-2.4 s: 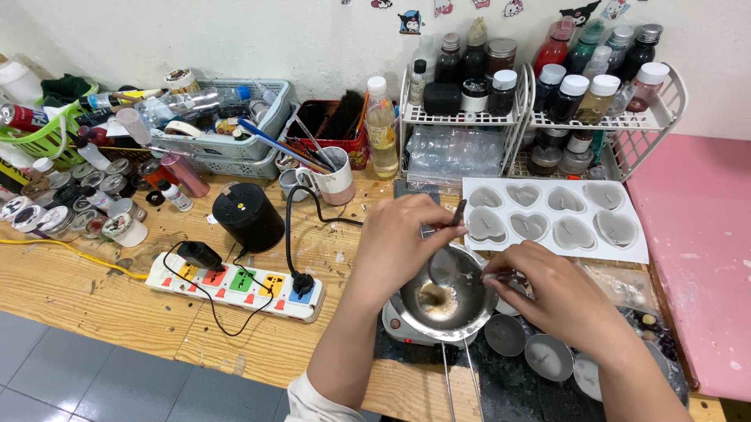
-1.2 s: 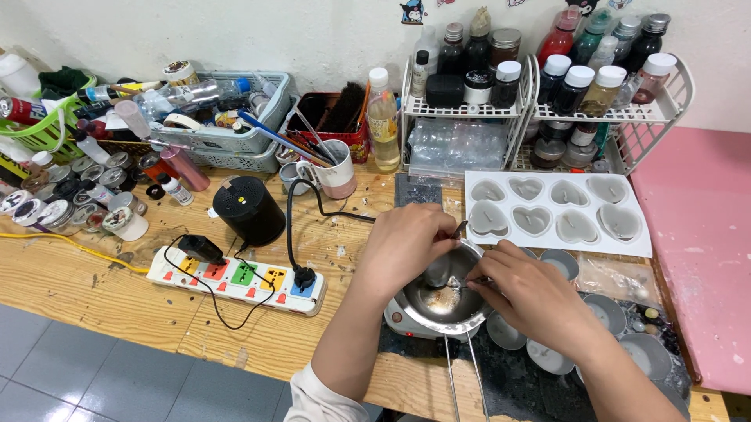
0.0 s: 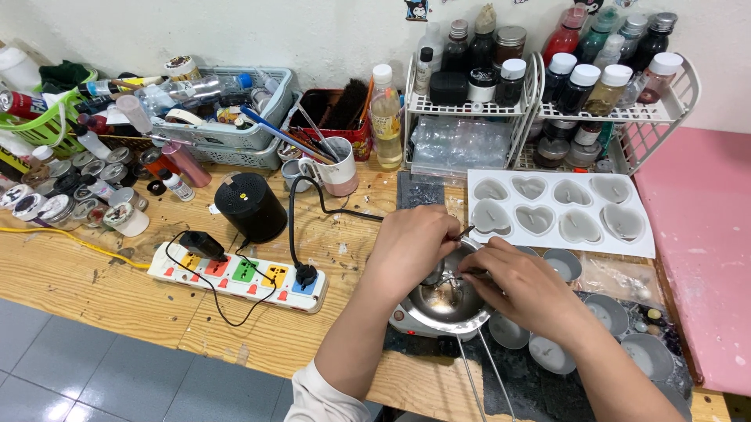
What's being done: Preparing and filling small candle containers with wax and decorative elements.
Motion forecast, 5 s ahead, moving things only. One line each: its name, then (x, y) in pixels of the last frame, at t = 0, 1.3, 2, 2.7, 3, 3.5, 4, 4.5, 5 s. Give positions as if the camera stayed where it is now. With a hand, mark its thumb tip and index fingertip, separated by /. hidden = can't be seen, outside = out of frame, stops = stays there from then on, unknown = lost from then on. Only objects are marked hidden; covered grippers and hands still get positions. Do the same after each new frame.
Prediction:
metal spoon: (437, 270) (428, 270) (432, 271) (440, 276) (440, 276) (433, 275) (434, 283) (413, 268) (401, 253)
metal tweezers: (469, 275) (470, 276) (474, 274) (477, 270) (478, 271) (484, 276) (485, 262) (486, 261) (504, 241)
small metal wick tab: (453, 281) (449, 282) (452, 281) (457, 283) (457, 282) (450, 281) (450, 272) (450, 263) (451, 255)
left hand: (454, 247)/(451, 238) (442, 245)/(438, 236) (425, 255)/(421, 250) (436, 276)/(438, 263) (434, 278)/(434, 267) (427, 271)/(429, 260) (429, 275)/(432, 263) (395, 250)/(399, 243) (376, 239)/(384, 234)
right hand: (472, 285)/(467, 269) (469, 287)/(464, 269) (473, 283)/(469, 264) (471, 276)/(470, 257) (472, 279)/(471, 257) (480, 282)/(481, 260) (484, 269)/(492, 255) (488, 274)/(492, 258) (516, 252)/(514, 233)

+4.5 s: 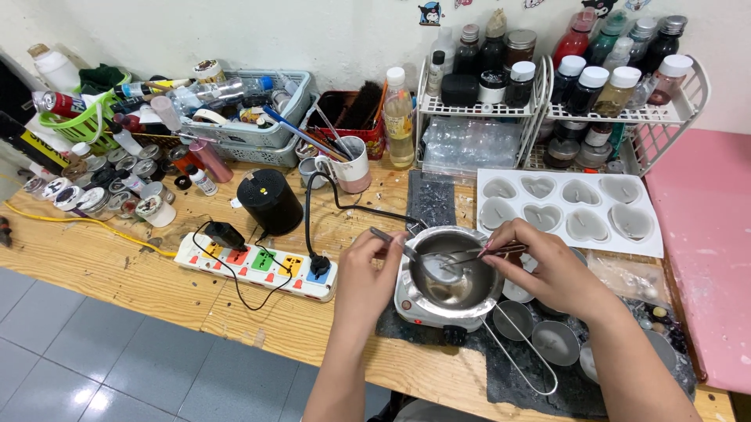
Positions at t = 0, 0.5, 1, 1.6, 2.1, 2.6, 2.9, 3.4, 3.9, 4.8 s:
metal spoon: (418, 257) (407, 245) (408, 239) (400, 240) (422, 245) (426, 251) (440, 259) (472, 268) (464, 267) (424, 262)
metal tweezers: (488, 252) (506, 233) (522, 236) (524, 241) (523, 248) (538, 245) (704, 273) outside outside (653, 356)
small metal wick tab: (455, 254) (455, 246) (459, 259) (471, 264) (470, 271) (479, 268) (577, 268) hidden hidden hidden
left hand: (401, 239)/(405, 233) (384, 230)/(392, 226) (384, 230)/(390, 224) (375, 231)/(381, 225) (407, 241)/(414, 231) (408, 244)/(416, 232) (418, 251)/(423, 236) (426, 251)/(428, 240) (416, 248)/(416, 237) (409, 267)/(407, 254)
right hand: (490, 264)/(494, 249) (518, 245)/(516, 226) (533, 232)/(537, 227) (528, 238)/(530, 215) (525, 246)/(524, 224) (539, 244)/(541, 222) (715, 272)/(749, 244) outside outside (668, 365)/(676, 352)

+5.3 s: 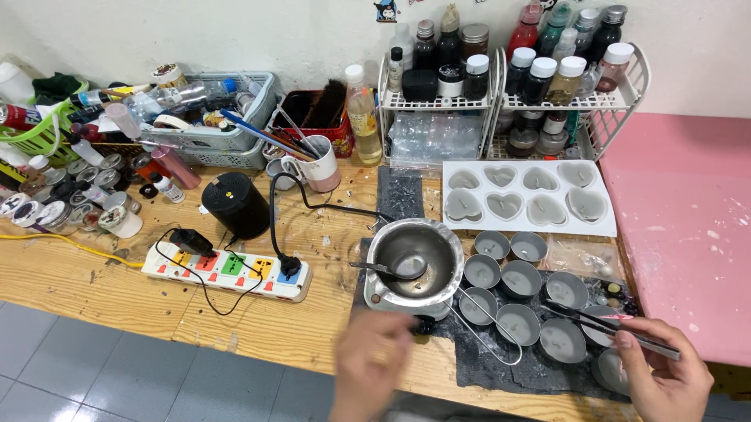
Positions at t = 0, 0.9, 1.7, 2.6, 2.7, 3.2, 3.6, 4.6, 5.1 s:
metal spoon: (391, 271) (391, 271) (391, 271) (391, 271) (391, 271) (391, 271) (391, 271) (447, 243) (614, 235)
metal tweezers: (610, 328) (700, 344) (703, 331) (704, 321) (693, 308) (673, 301) (664, 294) stops
left hand: (409, 337)/(408, 324) (540, 309)/(528, 276) (436, 348)/(448, 369) (408, 346)/(414, 370) (409, 346)/(413, 371) (407, 346)/(407, 367) (406, 345)/(405, 368) (412, 338)/(413, 362) (409, 344)/(411, 367)
right hand: (623, 337)/(629, 326) (720, 360)/(721, 361) (727, 350)/(723, 349) (712, 325)/(704, 318) (694, 322)/(699, 308) (668, 311)/(695, 299) (393, 243)/(392, 207) (490, 271)/(485, 256) (703, 312)/(685, 309)

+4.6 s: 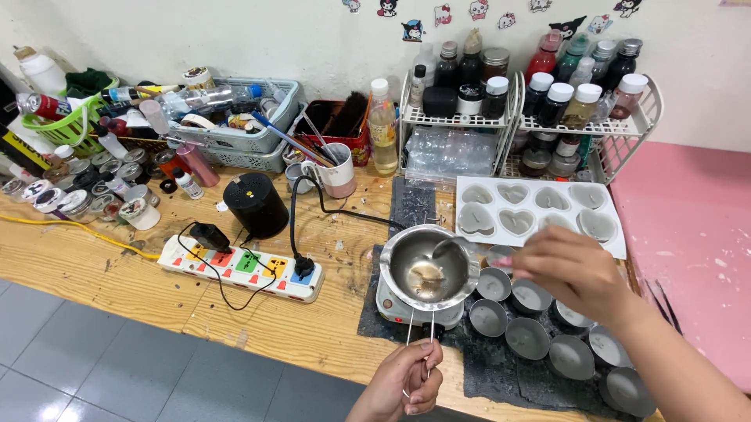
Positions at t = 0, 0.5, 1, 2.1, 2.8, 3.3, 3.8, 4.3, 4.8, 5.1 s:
metal spoon: (472, 250) (628, 258) (735, 283) (687, 303) (676, 285) stops
gray heart-shaped wax piece: (596, 224) (596, 224) (596, 224) (596, 224) (590, 225) (583, 187) (420, 275) stops
small clear plastic bag: (592, 280) (592, 280) (592, 280) (592, 280) (592, 280) (592, 280) (592, 280) (592, 280) (584, 277) (611, 258)
left hand: (427, 342)/(427, 365) (423, 347)/(424, 370) (424, 348)/(423, 370) outside/(461, 366) (614, 341)/(605, 309) (592, 322)/(583, 290) (584, 311)/(578, 284) (569, 312)/(570, 285) (578, 307)/(572, 279) (600, 255)/(579, 248)
right hand: (512, 279)/(509, 264) (714, 338)/(696, 335) outside (701, 373)/(712, 349) (592, 237)/(605, 210) (606, 187)/(605, 169) (437, 272)/(428, 260) (643, 257)/(641, 235) (610, 293)/(609, 268) (646, 270)/(656, 257)

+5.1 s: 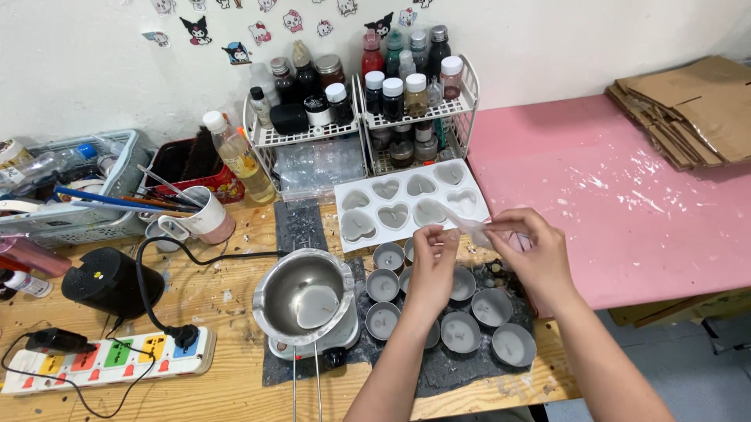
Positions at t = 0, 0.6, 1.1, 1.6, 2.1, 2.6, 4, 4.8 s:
small clear plastic bag: (472, 230) (460, 241) (465, 248) (464, 250) (473, 249) (476, 254) (465, 245) (466, 246)
small round yellowish piece: (500, 268) (500, 268) hidden hidden hidden hidden (493, 252) hidden
left hand: (454, 234)/(442, 230) (461, 244)/(465, 243) (469, 243)/(470, 257) (471, 248)/(468, 245) (472, 253)/(462, 251) (493, 279)/(476, 220) (483, 263)/(459, 219) (485, 263)/(458, 220)
right hand: (491, 236)/(495, 222) (480, 262)/(492, 233) (475, 268)/(478, 259) (473, 262)/(483, 250) (495, 247)/(497, 259) (495, 257)/(491, 258) (495, 255)/(498, 243) (495, 264)/(489, 235)

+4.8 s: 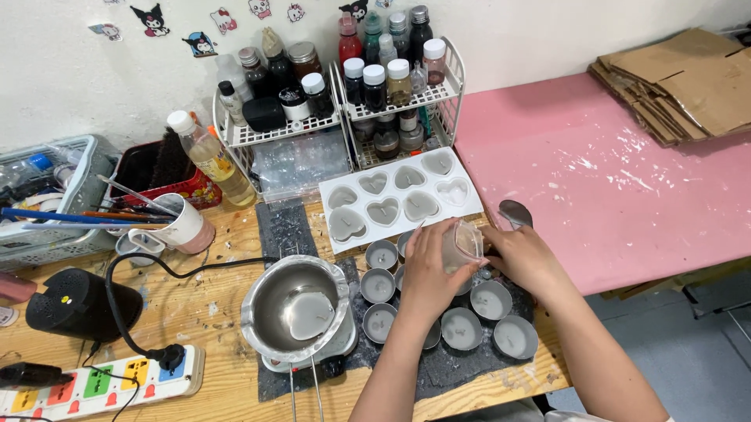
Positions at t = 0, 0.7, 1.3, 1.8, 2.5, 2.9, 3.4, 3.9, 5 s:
small dark round piece: hidden hidden (495, 260) (468, 238) hidden hidden hidden hidden hidden
right hand: (491, 260)/(483, 230) (489, 242)/(504, 216) (505, 268)/(497, 247) (493, 244)/(508, 217) (496, 275)/(499, 259) (510, 252)/(521, 226) (482, 280)/(480, 256) (480, 274)/(476, 250) (501, 238)/(524, 221)

